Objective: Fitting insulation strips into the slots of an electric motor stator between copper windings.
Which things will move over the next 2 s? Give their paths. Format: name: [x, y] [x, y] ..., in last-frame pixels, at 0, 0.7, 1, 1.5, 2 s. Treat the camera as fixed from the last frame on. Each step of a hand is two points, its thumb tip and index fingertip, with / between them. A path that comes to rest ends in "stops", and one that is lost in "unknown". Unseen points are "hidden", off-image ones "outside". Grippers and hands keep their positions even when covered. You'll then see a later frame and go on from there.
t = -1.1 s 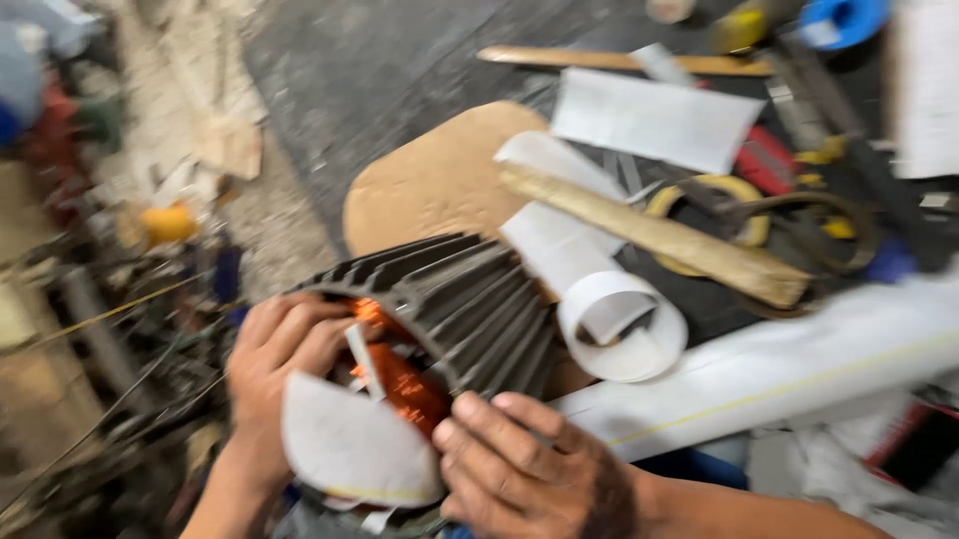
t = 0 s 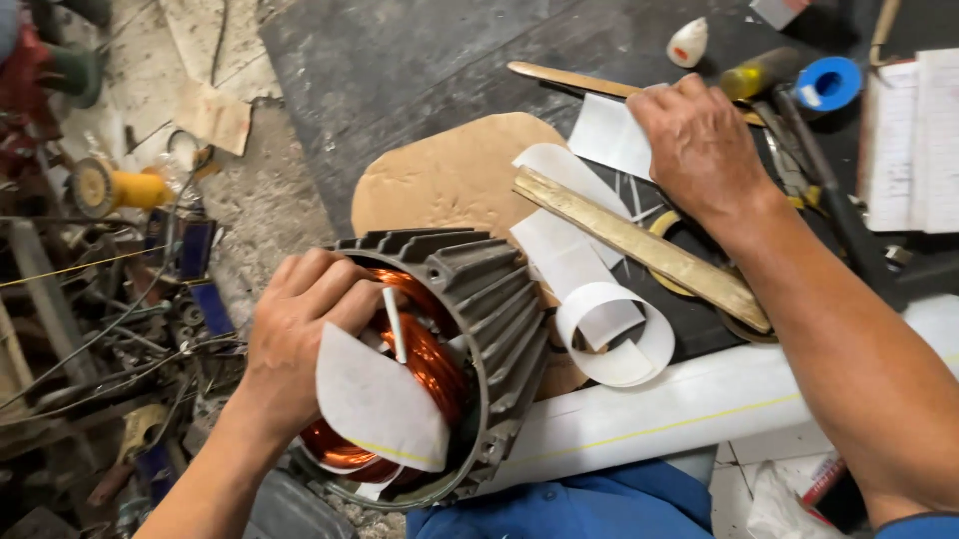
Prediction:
finned motor stator with copper windings: [412, 364] [418, 345] [421, 344] [424, 339] [419, 372]
dark metal scissors: [716, 266] [716, 266] [734, 241] [723, 256] [725, 263]
left hand: [400, 305]/[372, 309] [389, 305]/[380, 300] [390, 316]/[392, 292] [384, 315]/[389, 293] [395, 306]/[371, 320]
right hand: [672, 119]/[644, 109] [759, 135]/[746, 118] [786, 259]/[783, 240] [779, 262]/[764, 236] [826, 220]/[827, 210]

